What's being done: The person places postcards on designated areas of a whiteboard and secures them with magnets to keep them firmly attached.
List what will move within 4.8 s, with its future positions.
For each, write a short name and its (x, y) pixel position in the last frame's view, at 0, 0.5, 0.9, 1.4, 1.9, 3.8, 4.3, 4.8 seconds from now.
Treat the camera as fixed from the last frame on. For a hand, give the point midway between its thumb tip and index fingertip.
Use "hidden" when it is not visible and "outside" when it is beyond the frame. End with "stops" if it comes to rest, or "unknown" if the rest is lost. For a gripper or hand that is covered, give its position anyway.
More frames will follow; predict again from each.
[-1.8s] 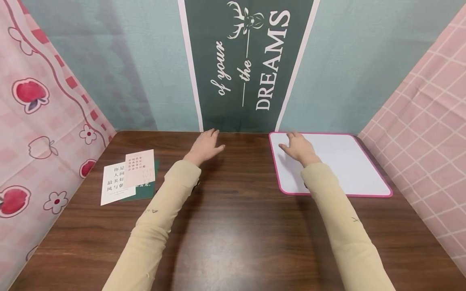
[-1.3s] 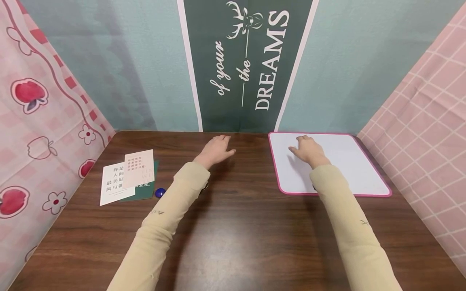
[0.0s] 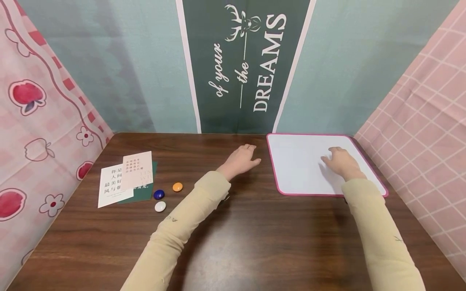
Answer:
left hand: (262, 153) (269, 155) (272, 157) (278, 162) (282, 167) (286, 181) (283, 185) (281, 187)
right hand: (333, 153) (347, 156) (356, 158) (368, 162) (378, 169) unknown

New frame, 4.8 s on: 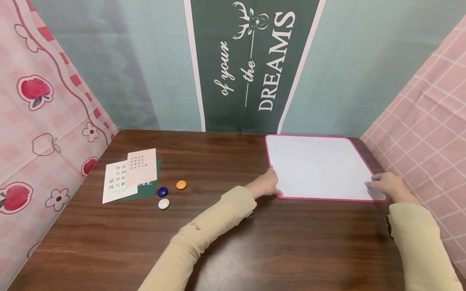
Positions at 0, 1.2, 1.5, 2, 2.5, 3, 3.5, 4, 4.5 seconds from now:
pink-framed whiteboard: (320, 167) (310, 171) (308, 172) (304, 172) (301, 174) (296, 175) (290, 177) (285, 178) (280, 181)
left hand: (285, 188) (273, 188) (269, 190) (266, 190) (262, 192) (257, 195) (250, 199) (244, 200) (238, 202)

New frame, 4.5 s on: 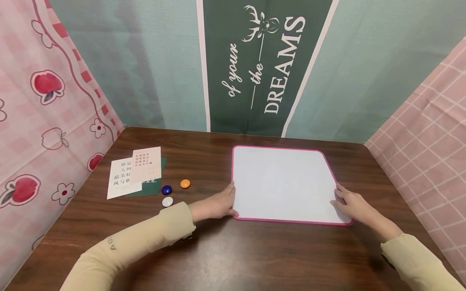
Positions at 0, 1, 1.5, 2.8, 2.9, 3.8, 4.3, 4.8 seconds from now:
pink-framed whiteboard: (285, 184) (274, 189) (269, 191) (259, 192) stops
left hand: (242, 203) (228, 209) (221, 211) (208, 212) unknown
right hand: (341, 199) (331, 207) (326, 209) (315, 208) stops

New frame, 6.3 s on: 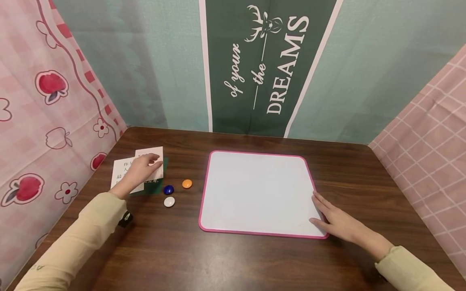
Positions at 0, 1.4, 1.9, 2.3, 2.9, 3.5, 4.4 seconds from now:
left hand: (161, 159) (142, 165) (145, 171) (146, 168) (146, 168) (143, 166) (136, 164)

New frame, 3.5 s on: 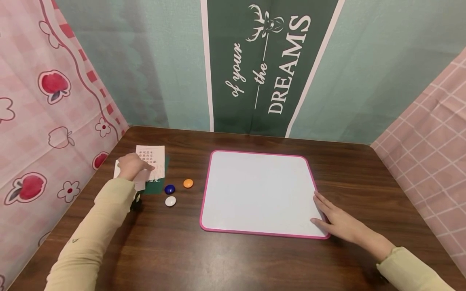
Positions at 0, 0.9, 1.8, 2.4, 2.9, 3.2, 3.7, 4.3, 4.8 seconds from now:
pale pink postcard with red text: (151, 162) (149, 161) (154, 156) (172, 150) (185, 149) (192, 149) (207, 150) (228, 154) (240, 157)
left hand: (145, 166) (138, 163) (147, 158) (163, 151) (176, 147) (185, 147) (200, 148) (222, 153) (235, 157)

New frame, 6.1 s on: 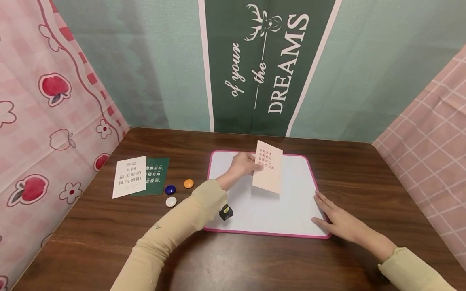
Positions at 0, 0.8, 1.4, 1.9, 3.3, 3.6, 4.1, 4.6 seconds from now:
pale pink postcard with red text: (267, 167) (283, 175) (292, 182) (296, 187) (297, 191) stops
left hand: (265, 167) (280, 176) (290, 182) (295, 187) (288, 191) (287, 188) (288, 191) (281, 191)

